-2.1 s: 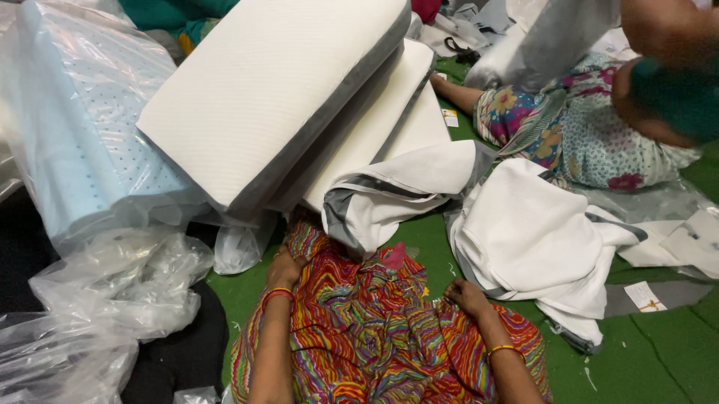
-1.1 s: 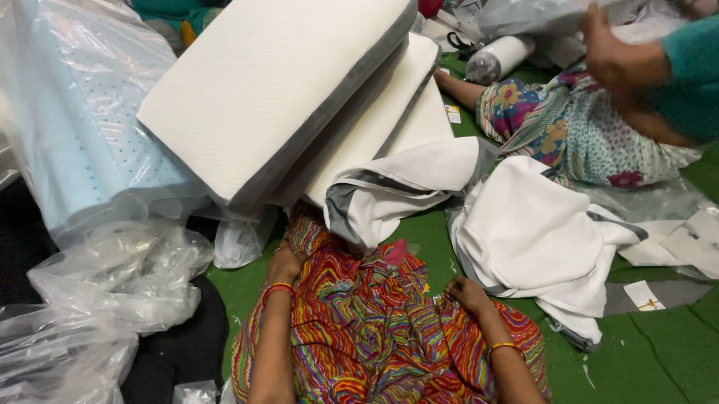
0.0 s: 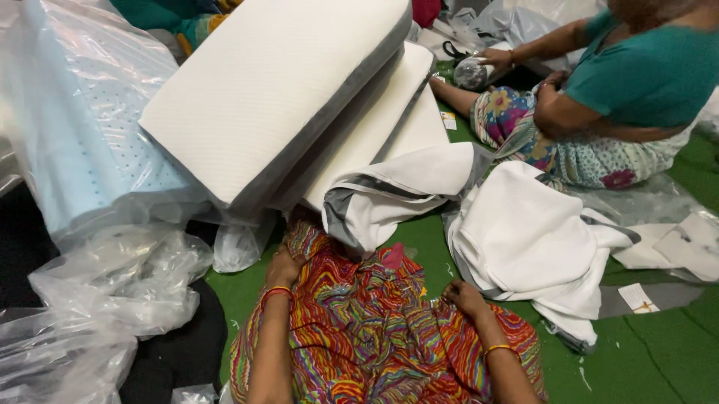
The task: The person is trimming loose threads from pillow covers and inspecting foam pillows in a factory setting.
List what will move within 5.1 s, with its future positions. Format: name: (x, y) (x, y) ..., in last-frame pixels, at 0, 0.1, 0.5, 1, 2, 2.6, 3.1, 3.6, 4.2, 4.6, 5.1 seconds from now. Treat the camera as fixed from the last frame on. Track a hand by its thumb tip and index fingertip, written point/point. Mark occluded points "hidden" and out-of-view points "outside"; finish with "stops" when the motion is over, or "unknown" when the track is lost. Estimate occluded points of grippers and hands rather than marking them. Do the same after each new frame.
white foam pillow with grey sides: (276, 94) (276, 94) (276, 94) (276, 94) (276, 94) (276, 94) (276, 94) (276, 94) (276, 94) (276, 94) (261, 85)
left hand: (309, 256)/(284, 241) (308, 255)/(284, 246) (309, 256)/(284, 247) (307, 254)/(287, 235) (306, 254)/(280, 241) (307, 254)/(280, 244) (314, 252)/(284, 238) (318, 251)/(288, 240) (309, 256)/(280, 241) (300, 240)/(264, 235) (244, 162)/(183, 167)

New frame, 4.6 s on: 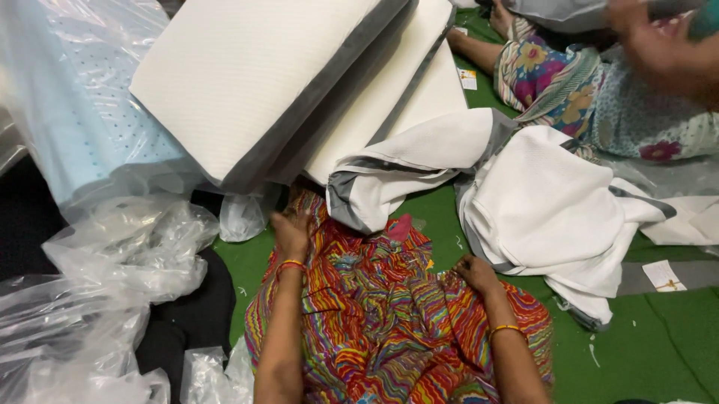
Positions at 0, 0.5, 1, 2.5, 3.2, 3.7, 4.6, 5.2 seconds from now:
white foam pillow with grey sides: (267, 70) (255, 46) (262, 42) stops
left hand: (309, 212)/(273, 207) (243, 133)/(180, 140) (268, 139)/(208, 125) (321, 242)/(299, 220) stops

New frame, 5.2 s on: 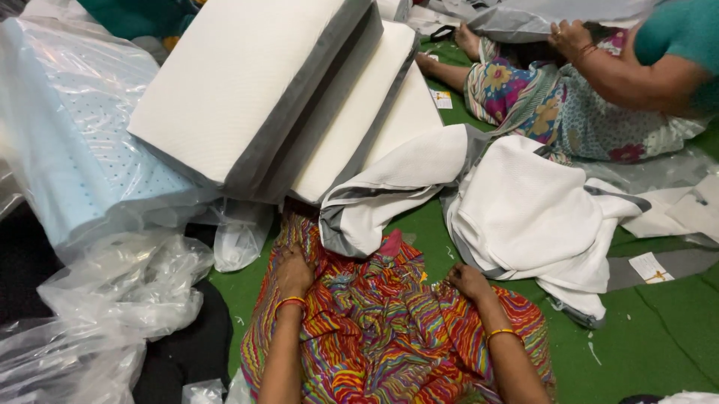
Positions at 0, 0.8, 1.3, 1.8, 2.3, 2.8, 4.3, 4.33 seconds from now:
left hand: (316, 262)/(293, 242) (312, 259)/(292, 242) (312, 259)/(292, 242) (312, 257)/(293, 244) (313, 258)/(292, 242) (312, 259)/(292, 242) (403, 279)/(382, 252) (405, 278)/(386, 252)
right hand: (447, 277)/(453, 275) (446, 278)/(452, 276) (447, 277)/(452, 275) (446, 276)/(452, 274) (447, 274)/(452, 273) (447, 274)/(453, 272) (428, 275)/(434, 272) (427, 276)/(432, 272)

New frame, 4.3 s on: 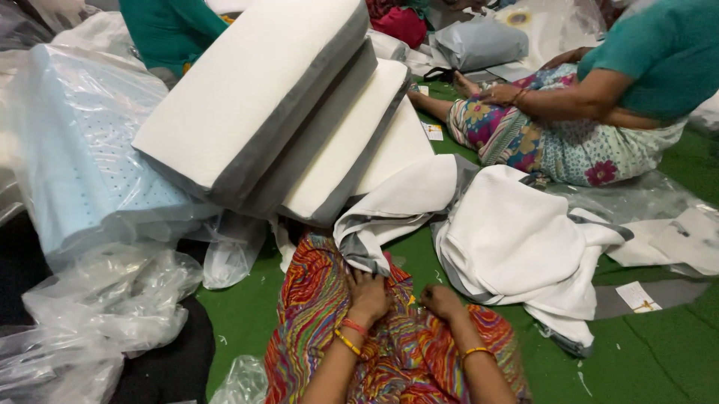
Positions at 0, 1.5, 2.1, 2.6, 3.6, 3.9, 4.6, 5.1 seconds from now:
white pillow cover with grey trim: (399, 205) (393, 206) (396, 206) (397, 207) (404, 213) (410, 239) stops
left hand: (397, 300)/(379, 274) (370, 284)/(362, 277) (357, 276)/(352, 271) (358, 275)/(355, 271) (389, 299)/(387, 301) (394, 336)/(385, 333) stops
right hand: (419, 300)/(425, 297) (422, 303)/(427, 298) (421, 303)/(425, 296) (421, 303)/(426, 296) (420, 285)/(425, 290) (419, 298)/(425, 291) stops

